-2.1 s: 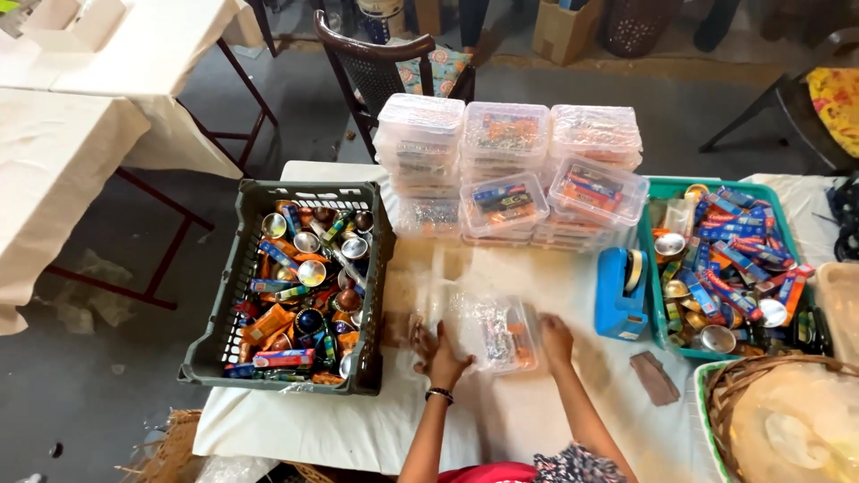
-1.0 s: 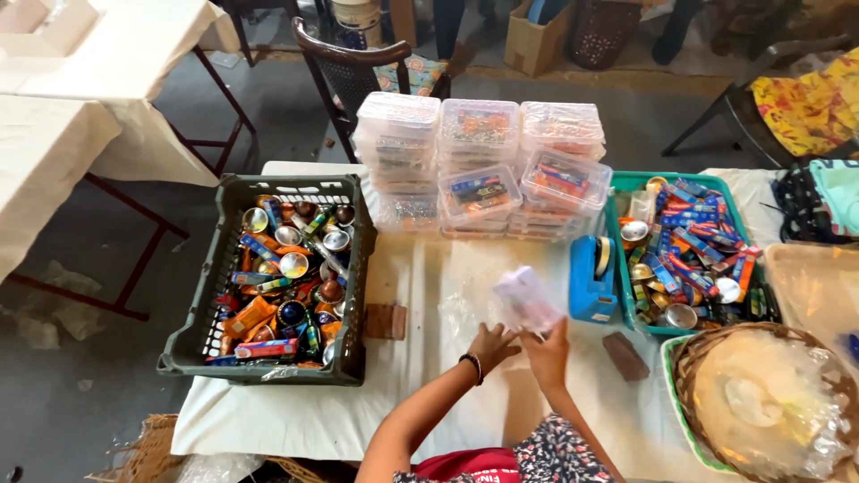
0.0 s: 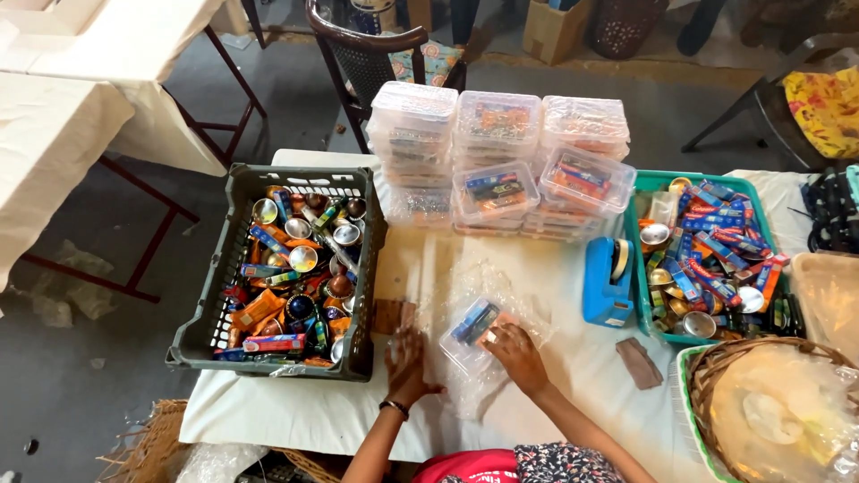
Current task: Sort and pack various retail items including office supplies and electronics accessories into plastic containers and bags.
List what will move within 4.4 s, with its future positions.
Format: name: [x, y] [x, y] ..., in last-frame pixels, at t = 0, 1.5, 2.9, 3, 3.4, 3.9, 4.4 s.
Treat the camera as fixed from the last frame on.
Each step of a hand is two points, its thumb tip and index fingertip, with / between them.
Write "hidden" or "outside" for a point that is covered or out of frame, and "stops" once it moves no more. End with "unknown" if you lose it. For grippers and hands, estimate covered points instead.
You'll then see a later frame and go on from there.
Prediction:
clear plastic box of small items: [479, 335] [493, 326] [483, 310] [486, 311] [487, 316] stops
clear plastic wrapping sheet: [490, 335] [497, 323] [478, 293] [481, 291] [485, 298] [496, 310] [497, 314]
left hand: [446, 394]/[416, 331] [477, 361]/[462, 313] [480, 344]/[487, 329] [479, 343]/[489, 332] [479, 334]/[448, 296] [484, 332]/[432, 293] [477, 323]/[482, 319]
right hand: [499, 352]/[485, 338] [541, 386]/[533, 375] [502, 279]/[496, 265] [488, 277]/[479, 255] [493, 302]/[490, 300] [504, 329]/[495, 322] [495, 329]/[493, 318]

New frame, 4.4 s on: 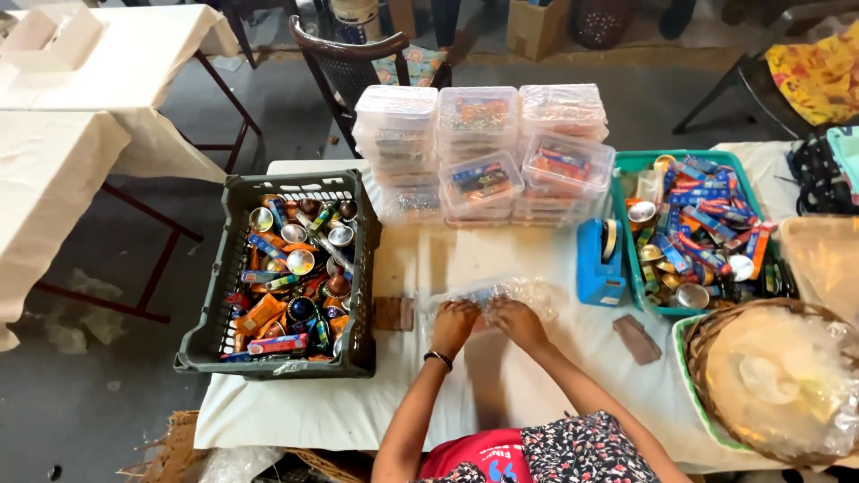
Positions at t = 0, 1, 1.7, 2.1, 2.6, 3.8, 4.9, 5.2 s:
left hand: [474, 315]/[478, 311] [458, 308]/[457, 302] [345, 296]/[340, 290] [388, 306]/[373, 280] [467, 309]/[463, 288] [460, 307]/[464, 299] [480, 340]/[481, 314] [477, 340]/[481, 316]
right hand: [492, 319]/[489, 309] [491, 316]/[488, 300] [489, 318]/[487, 299] [491, 317]/[489, 299] [489, 314]/[490, 298] [477, 291]/[477, 289] [488, 307]/[485, 295] [491, 316]/[485, 311]

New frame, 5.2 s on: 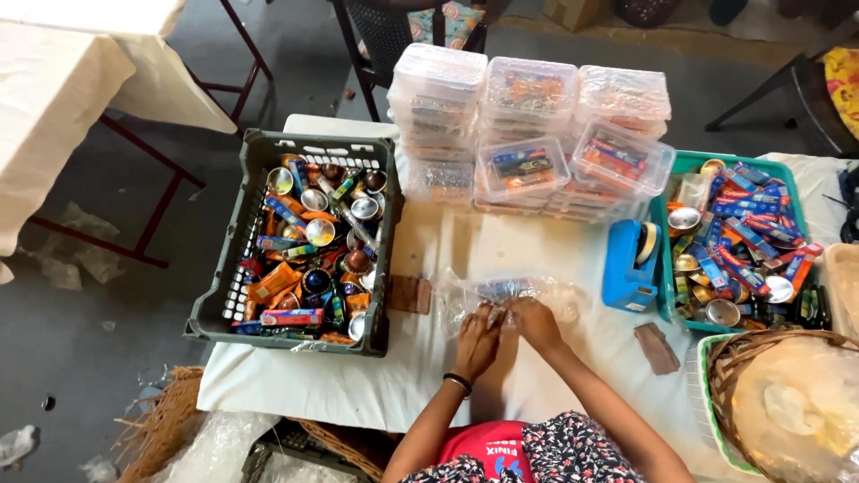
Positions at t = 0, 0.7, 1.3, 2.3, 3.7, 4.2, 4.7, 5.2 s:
clear plastic wrapping sheet: [510, 299] [510, 305] [500, 301] [503, 301] [501, 301] [502, 303] [500, 303] [493, 303]
left hand: [495, 333]/[503, 309] [442, 308]/[443, 305] [493, 325]/[487, 303] stops
right hand: [512, 310]/[506, 305] [503, 327]/[502, 310] [551, 312]/[547, 299] [652, 262]/[652, 263] [632, 284]/[648, 277] [631, 291]/[647, 286] [629, 312]/[651, 299] [499, 301]/[516, 275]

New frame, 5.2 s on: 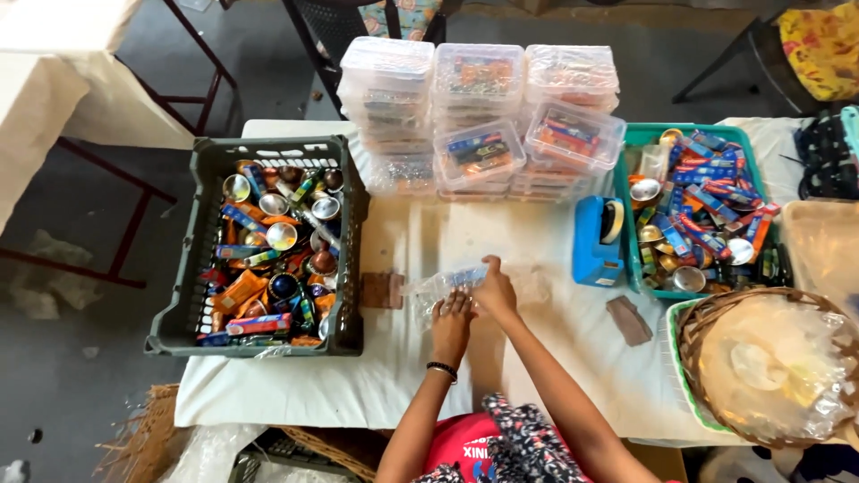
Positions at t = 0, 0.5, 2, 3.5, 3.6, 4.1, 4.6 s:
clear plastic box of small items: [470, 291] [473, 288] [490, 288] [499, 302] [500, 303] [504, 313] [501, 306]
clear plastic wrapping sheet: [470, 291] [479, 288] [487, 289] [499, 306] [500, 308] [504, 317] [502, 310]
left hand: [475, 313]/[467, 292] [474, 312]/[467, 292] [472, 326]/[448, 328] [498, 294]/[493, 285] [495, 293]/[492, 286] stops
right hand: [476, 288]/[491, 261] [481, 295]/[511, 265] [542, 267]/[536, 249] [510, 296]/[506, 279] [516, 291]/[514, 269] [514, 295]/[524, 288] [507, 294]/[513, 273]

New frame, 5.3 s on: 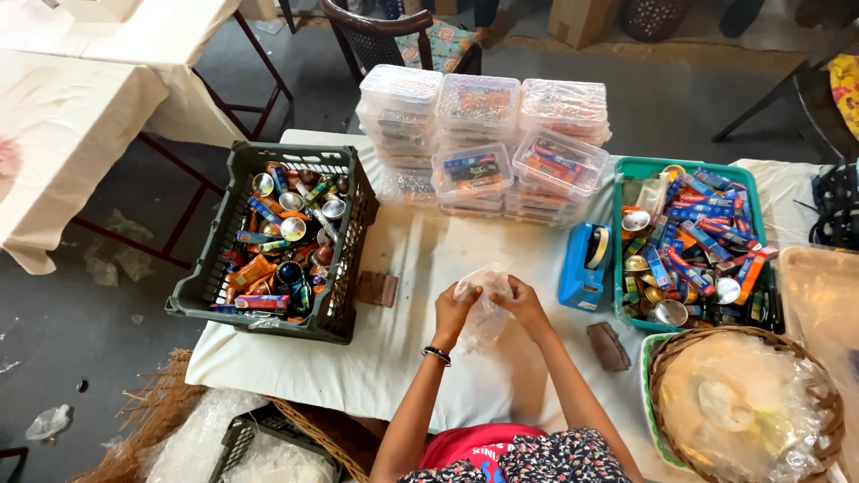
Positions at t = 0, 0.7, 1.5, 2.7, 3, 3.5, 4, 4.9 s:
clear plastic box of small items: [485, 302] [487, 312] [478, 319] [486, 316] [485, 317] [479, 317] [475, 321] [476, 314]
clear plastic wrapping sheet: [485, 305] [487, 311] [478, 316] [485, 315] [483, 314] [480, 314] [475, 321] [476, 311]
left hand: [481, 288]/[475, 287] [471, 305]/[467, 299] [475, 301]/[484, 293] [480, 294]/[480, 288] [480, 295]/[480, 289] [476, 296]/[482, 284] [477, 303]/[481, 284] [474, 292]/[480, 276]

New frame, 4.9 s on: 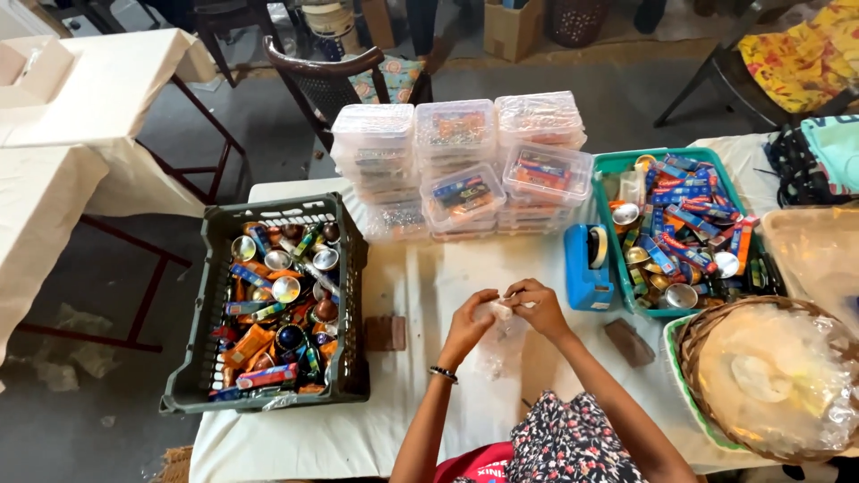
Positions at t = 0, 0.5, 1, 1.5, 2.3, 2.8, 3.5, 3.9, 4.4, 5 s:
clear plastic box of small items: [499, 335] [497, 336] [497, 339] [501, 332] [502, 332] [498, 340] [485, 323] [478, 333] [481, 334] [481, 343]
left hand: [493, 314]/[494, 296] [507, 325]/[495, 294] [502, 320]/[497, 296] [493, 327]/[505, 313] [495, 319]/[505, 306] [497, 318]/[502, 296] [448, 295]/[450, 288] [455, 311]/[435, 300] [457, 320]/[433, 300] [465, 374]/[451, 317]
right hand: [509, 309]/[502, 301] [511, 304]/[500, 298] [516, 316]/[501, 306] [584, 284]/[584, 277] [595, 296]/[597, 299] [518, 321]/[516, 325] [537, 334]/[536, 349] [528, 368]/[529, 360] [525, 348]/[515, 336] [519, 367]/[511, 348]

